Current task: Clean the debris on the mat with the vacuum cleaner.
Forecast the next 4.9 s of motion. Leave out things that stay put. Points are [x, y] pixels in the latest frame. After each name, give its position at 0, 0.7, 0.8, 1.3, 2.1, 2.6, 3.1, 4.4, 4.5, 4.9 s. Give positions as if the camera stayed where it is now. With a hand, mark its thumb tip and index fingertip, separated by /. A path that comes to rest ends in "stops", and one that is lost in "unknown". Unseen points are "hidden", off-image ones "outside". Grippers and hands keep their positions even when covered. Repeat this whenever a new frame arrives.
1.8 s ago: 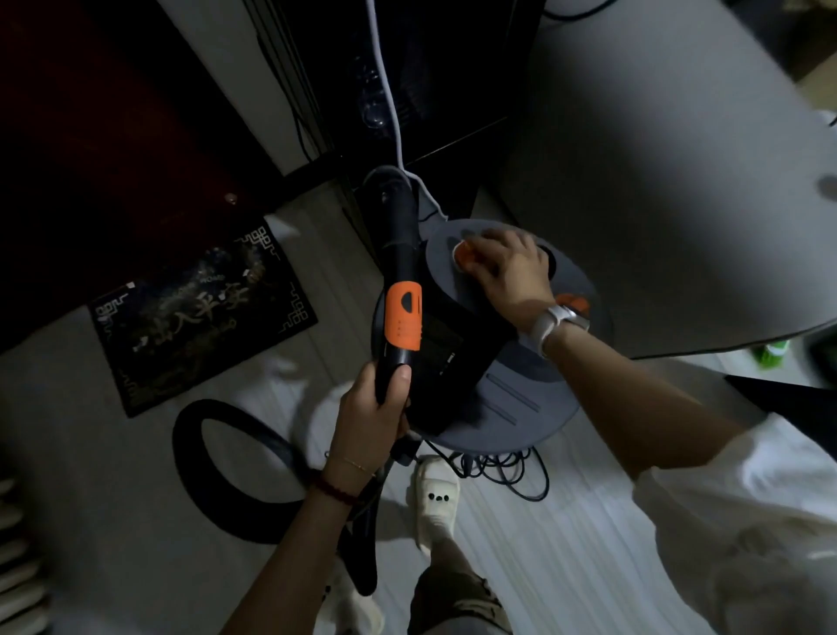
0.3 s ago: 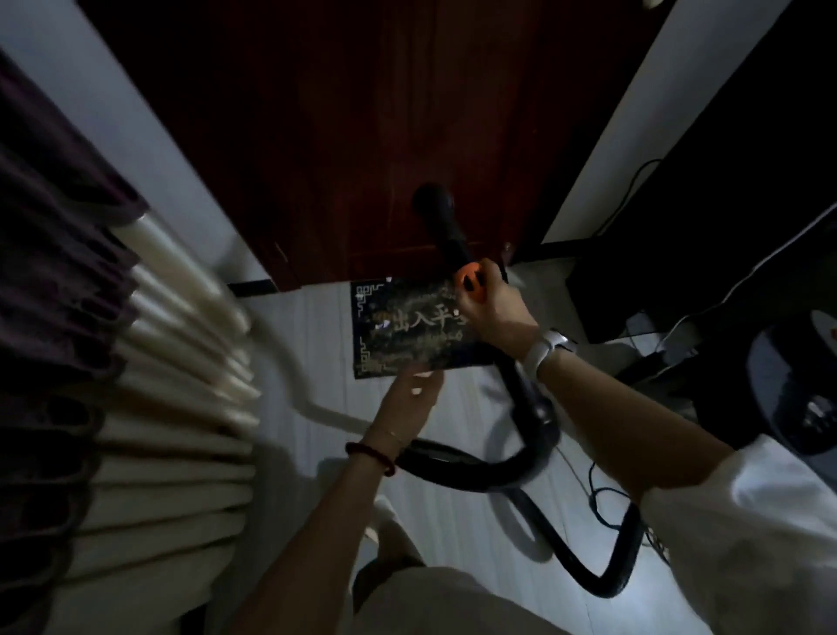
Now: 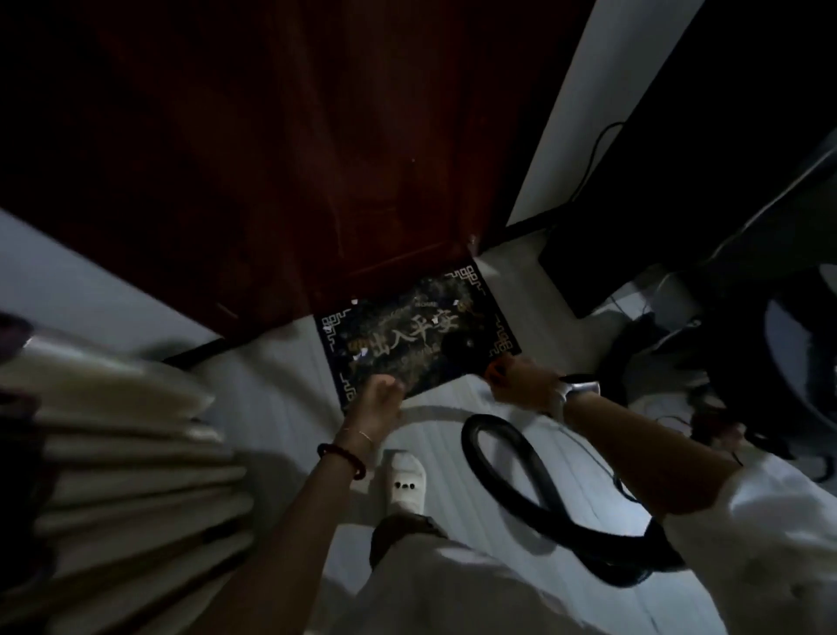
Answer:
black vacuum hose with orange handle and brush nozzle: [498, 372] [456, 430] [441, 439] [408, 396] [501, 358] [492, 356] [489, 359] [515, 372] [507, 371] [501, 341]
left hand: [400, 382]/[399, 381] [380, 398]/[385, 400] [372, 409]/[376, 413] [392, 372]/[400, 383] [458, 362]/[454, 349] [445, 384]/[446, 368] stops
right hand: [488, 383]/[493, 377] [457, 435]/[463, 429] [442, 446]/[453, 437] [398, 396]/[413, 385] [497, 371]/[506, 366] [491, 369]/[502, 350] [485, 367]/[495, 360] [506, 376]/[518, 375] [500, 377]/[513, 372] [496, 346]/[508, 333]

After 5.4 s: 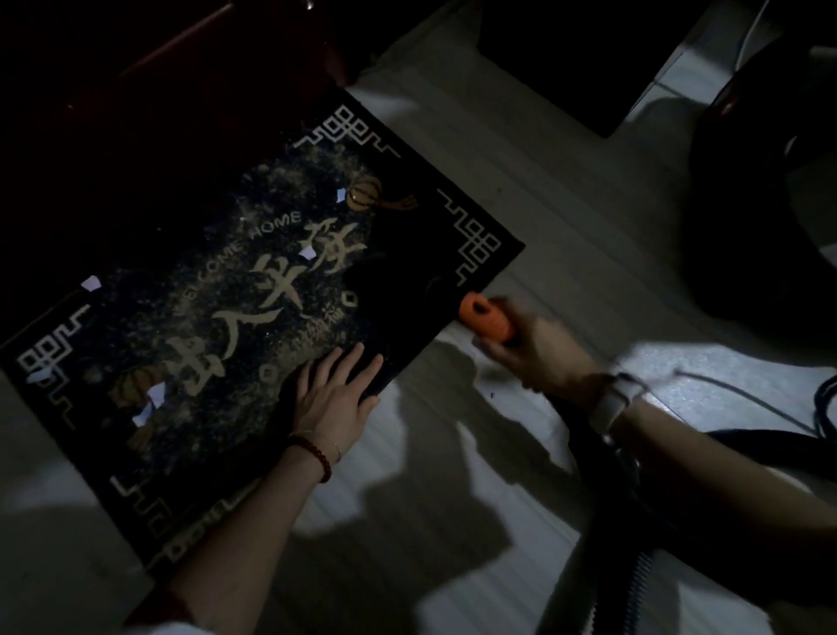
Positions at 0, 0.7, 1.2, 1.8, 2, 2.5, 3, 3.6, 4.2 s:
black vacuum hose with orange handle and brush nozzle: [485, 317] [468, 317] [449, 326] [401, 417] [409, 382] [448, 368] [423, 454] [509, 395] [429, 445]
left hand: [377, 390]/[377, 349] [351, 394]/[352, 348] [261, 481]/[219, 431] [280, 481]/[239, 436] stops
right hand: [478, 335]/[482, 300] [459, 341]/[469, 288] [435, 349]/[450, 304] [391, 441]/[394, 395] [396, 408]/[405, 366] [431, 385]/[440, 339] [398, 468]/[419, 437] [482, 402]/[505, 382] [407, 454]/[425, 435]

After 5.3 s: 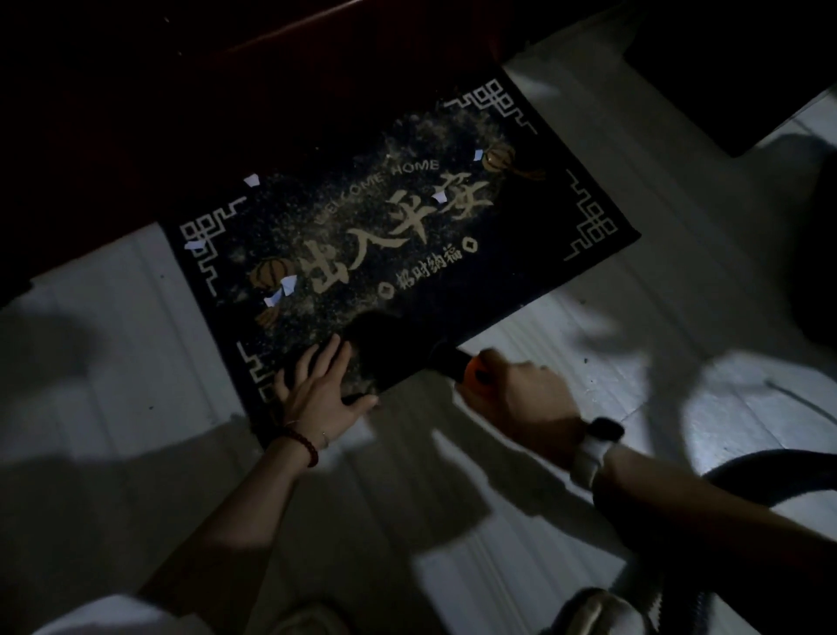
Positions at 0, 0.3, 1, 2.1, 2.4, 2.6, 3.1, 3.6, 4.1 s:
black vacuum hose with orange handle and brush nozzle: [479, 374] [494, 320] [423, 432] [454, 436] [425, 435] [442, 397] [361, 463] [378, 477] [393, 460]
left hand: [375, 389]/[347, 336] [342, 410]/[288, 350] [318, 419]/[257, 382] [272, 446]/[254, 403] [274, 436]/[258, 395] [275, 436]/[259, 392] [283, 445]/[237, 377] [275, 455]/[238, 371] [278, 440]/[239, 368]
right hand: [457, 377]/[472, 359] [468, 328]/[488, 306] [403, 437]/[418, 415] [426, 440]/[453, 423] [399, 444]/[424, 426] [419, 397]/[442, 394] [336, 470]/[360, 443] [349, 484]/[363, 458] [361, 471]/[379, 431]

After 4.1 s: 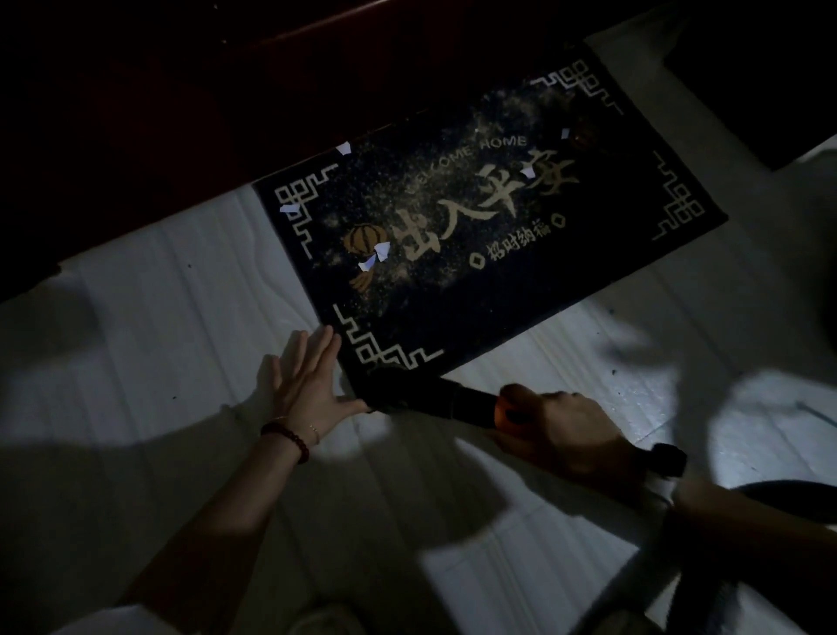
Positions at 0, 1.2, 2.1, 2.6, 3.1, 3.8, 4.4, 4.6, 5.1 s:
black vacuum hose with orange handle and brush nozzle: [510, 414] [498, 396] [425, 293] [457, 306] [521, 343] [530, 349] [587, 304] [495, 378] [657, 323]
left hand: [374, 396]/[335, 326] [376, 393]/[331, 323] [376, 392]/[324, 323] [377, 395]/[324, 323] [374, 396]/[332, 319] [416, 363]/[368, 310] [393, 378]/[326, 343] [392, 379]/[332, 331] [497, 345]/[448, 297]
right hand: [483, 421]/[489, 388] [492, 418]/[494, 379] [416, 304]/[436, 279] [447, 315]/[468, 296] [509, 356]/[524, 323] [519, 356]/[531, 325] [573, 311]/[591, 297] [487, 392]/[495, 360] [651, 332]/[649, 309]

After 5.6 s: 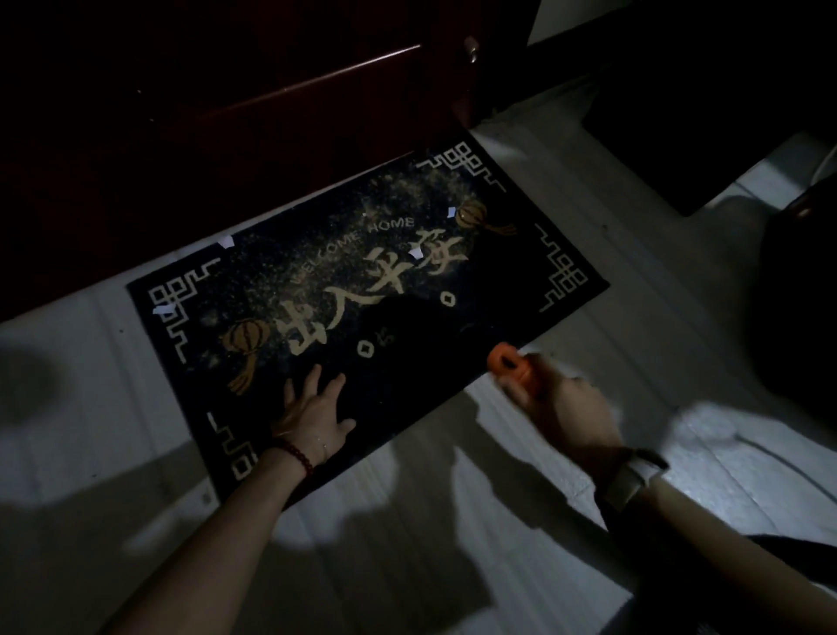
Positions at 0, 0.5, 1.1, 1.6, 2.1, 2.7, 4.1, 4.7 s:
black vacuum hose with orange handle and brush nozzle: [513, 367] [490, 335] [487, 293] [473, 269] [493, 268] [542, 253] [437, 257] [381, 310]
left hand: [348, 419]/[339, 369] [371, 409]/[356, 332] [350, 401]/[336, 325] [351, 402]/[337, 326] [350, 400]/[337, 325] [350, 400]/[337, 326] [351, 399]/[297, 331] [349, 397]/[300, 332]
right hand: [503, 376]/[517, 354] [479, 341]/[495, 330] [473, 298]/[488, 286] [461, 273]/[479, 267] [479, 273]/[499, 268] [521, 251]/[535, 262] [420, 258]/[444, 265] [368, 314]/[391, 304]

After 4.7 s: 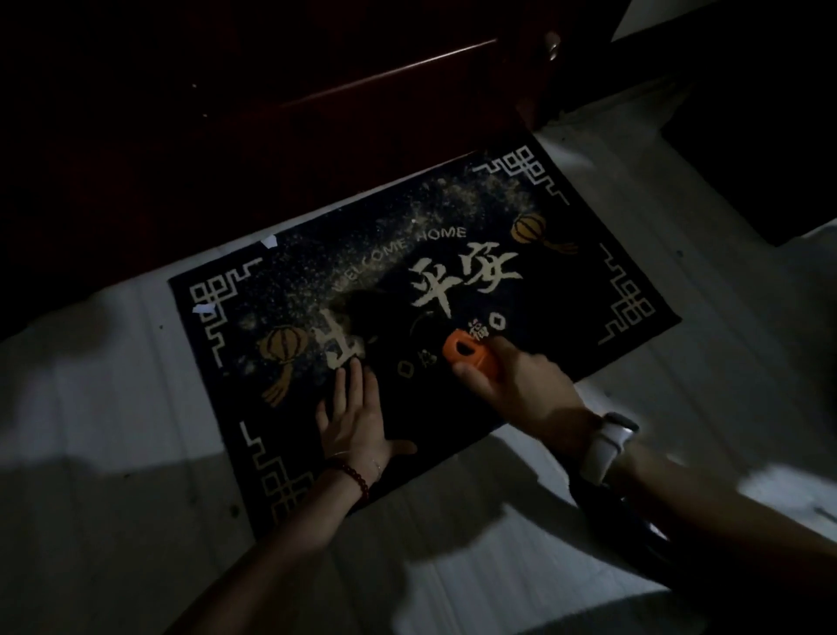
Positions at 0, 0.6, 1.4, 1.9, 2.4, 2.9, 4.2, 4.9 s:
black vacuum hose with orange handle and brush nozzle: [469, 355] [491, 311] [377, 463] [418, 449] [482, 450] [457, 462] [518, 446] [353, 459]
left hand: [415, 436]/[367, 359] [413, 438]/[366, 359] [306, 473]/[257, 415] [311, 475]/[259, 417] [314, 474]/[258, 416] [315, 476]/[257, 416] [316, 476]/[259, 416] [274, 468]/[213, 409]
right hand: [458, 362]/[477, 347] [473, 317]/[494, 302] [361, 478]/[388, 435] [399, 462]/[425, 441] [464, 463]/[486, 433] [438, 478]/[461, 441] [500, 454]/[526, 417] [334, 473]/[363, 424]

